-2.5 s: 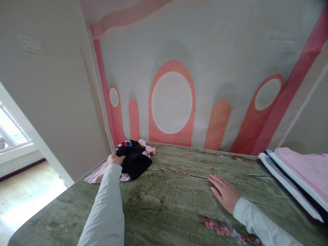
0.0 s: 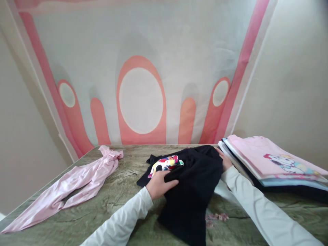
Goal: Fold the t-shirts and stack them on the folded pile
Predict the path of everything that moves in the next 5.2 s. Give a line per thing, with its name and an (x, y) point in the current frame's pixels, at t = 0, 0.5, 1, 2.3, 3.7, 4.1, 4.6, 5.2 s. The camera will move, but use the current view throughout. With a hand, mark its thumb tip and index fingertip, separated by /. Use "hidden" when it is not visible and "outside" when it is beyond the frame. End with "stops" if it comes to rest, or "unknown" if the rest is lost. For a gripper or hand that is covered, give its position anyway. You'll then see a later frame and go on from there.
black t-shirt with colorful print: (189, 181) (191, 170) (183, 167) (190, 181) (188, 186) (185, 180) (184, 177) (184, 177)
left hand: (177, 181)/(175, 181) (181, 179)/(176, 163) (181, 156)/(186, 154) (156, 131)/(157, 129) (138, 155)/(138, 151) (150, 149)/(149, 147) (148, 144)/(147, 143) (153, 146)/(153, 141)
right hand: (212, 151)/(209, 149) (212, 148)/(209, 146) (200, 156)/(196, 152) unknown

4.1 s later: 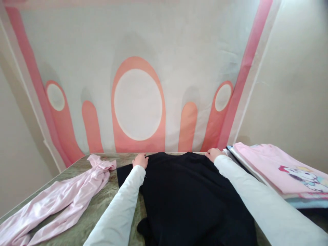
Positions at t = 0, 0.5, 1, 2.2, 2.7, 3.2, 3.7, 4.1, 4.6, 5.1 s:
black t-shirt with colorful print: (190, 198) (188, 195) (189, 196) (197, 210) (203, 217) (194, 215) (189, 209) (186, 195) (185, 198) (183, 197)
left hand: (148, 158)/(147, 156) (146, 152)/(145, 152) (151, 155)/(151, 149) (155, 232)/(162, 196) (139, 223)/(138, 237) (162, 206)/(165, 190) (157, 173)/(157, 174) (166, 155)/(165, 154) (162, 152)/(161, 154) (156, 148)/(156, 149)
right hand: (206, 155)/(208, 157) (207, 154)/(207, 154) (204, 159)/(201, 154) outside outside (236, 215)/(230, 208) (221, 188)/(222, 191) (197, 156)/(198, 157) (198, 154)/(199, 155) (195, 150)/(195, 151)

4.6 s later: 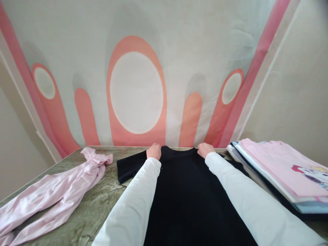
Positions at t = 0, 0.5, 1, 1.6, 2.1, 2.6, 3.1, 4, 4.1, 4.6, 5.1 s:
left hand: (161, 147)/(160, 148) (155, 142)/(154, 143) (156, 150)/(154, 147) (151, 148)/(148, 144) (173, 158)/(171, 153) (170, 158)/(165, 149) (196, 160)/(191, 153) (200, 166)/(196, 156) (200, 166)/(196, 156) (203, 170)/(199, 159) (177, 162)/(172, 153)
right hand: (200, 150)/(200, 150) (197, 146)/(197, 146) (201, 159)/(199, 152) (205, 163)/(204, 157) (197, 172)/(194, 161) (213, 158)/(213, 157) (223, 159)/(223, 157) (215, 171)/(211, 164) (218, 173)/(214, 166) (212, 172)/(207, 166) (213, 175)/(213, 170)

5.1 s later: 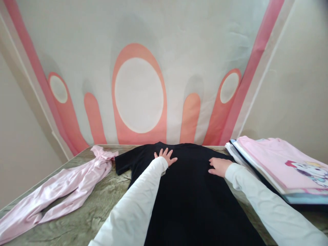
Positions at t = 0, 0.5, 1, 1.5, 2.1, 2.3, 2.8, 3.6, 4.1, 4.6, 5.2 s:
black t-shirt with colorful print: (182, 193) (175, 191) (176, 192) (178, 191) (177, 193) (176, 193) (175, 195) (177, 202) (179, 203) (178, 204) (179, 207)
left hand: (177, 158)/(172, 150) (138, 155)/(140, 153) (139, 157)/(140, 153) (139, 157)/(140, 153) (126, 161)/(128, 154) (126, 160)/(128, 155) (127, 156)/(129, 151) (135, 166)/(132, 168) (135, 164)/(134, 162) (134, 170)/(134, 163) (134, 168)/(133, 163)
right hand: (210, 171)/(210, 166) (209, 166)/(212, 167) (217, 159)/(218, 160) (223, 154)/(224, 153) (211, 161)/(212, 161) (202, 177)/(200, 176) (210, 178)/(208, 178) (215, 163)/(221, 166) (220, 168)/(223, 165) (234, 187)/(231, 176) (245, 206)/(240, 188)

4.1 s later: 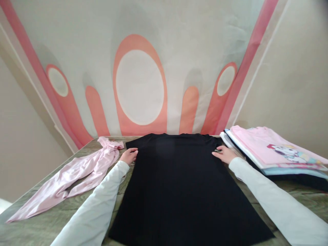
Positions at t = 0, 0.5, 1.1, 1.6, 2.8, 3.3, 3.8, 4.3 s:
black t-shirt with colorful print: (179, 181) (179, 182) (180, 183) (180, 183) (182, 183) (182, 185) (181, 188) (180, 176)
left hand: (140, 151)/(138, 150) (140, 156)/(139, 151) (139, 154)/(138, 151) (142, 162)/(140, 155) (176, 243)/outside outside outside (169, 200)/(172, 199)
right hand: (214, 153)/(217, 150) (224, 166)/(222, 158) (232, 179)/(229, 167) (243, 190)/(237, 176) (230, 244)/outside outside (201, 193)/(193, 177) (182, 149)/(183, 143)

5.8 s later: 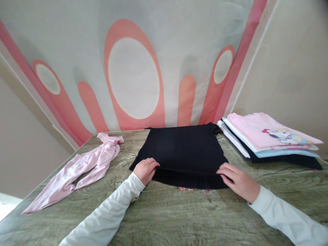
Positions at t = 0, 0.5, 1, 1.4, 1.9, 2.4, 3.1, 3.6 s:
black t-shirt with colorful print: (183, 154) (184, 156) (185, 156) (186, 157) (185, 157) (185, 155) (185, 153) (186, 147)
left hand: (155, 170)/(160, 167) (155, 180)/(158, 181) (156, 179)/(158, 181) (164, 185)/(166, 187) (164, 188)/(166, 191) (178, 187)/(180, 181) (191, 179)/(192, 179) (192, 166)/(193, 166)
right hand: (225, 176)/(219, 175) (236, 186)/(224, 185) (237, 186)/(230, 186) (243, 180)/(239, 182) (248, 181)/(243, 184) (223, 188)/(216, 183) (218, 180)/(214, 181) (215, 166)/(212, 168)

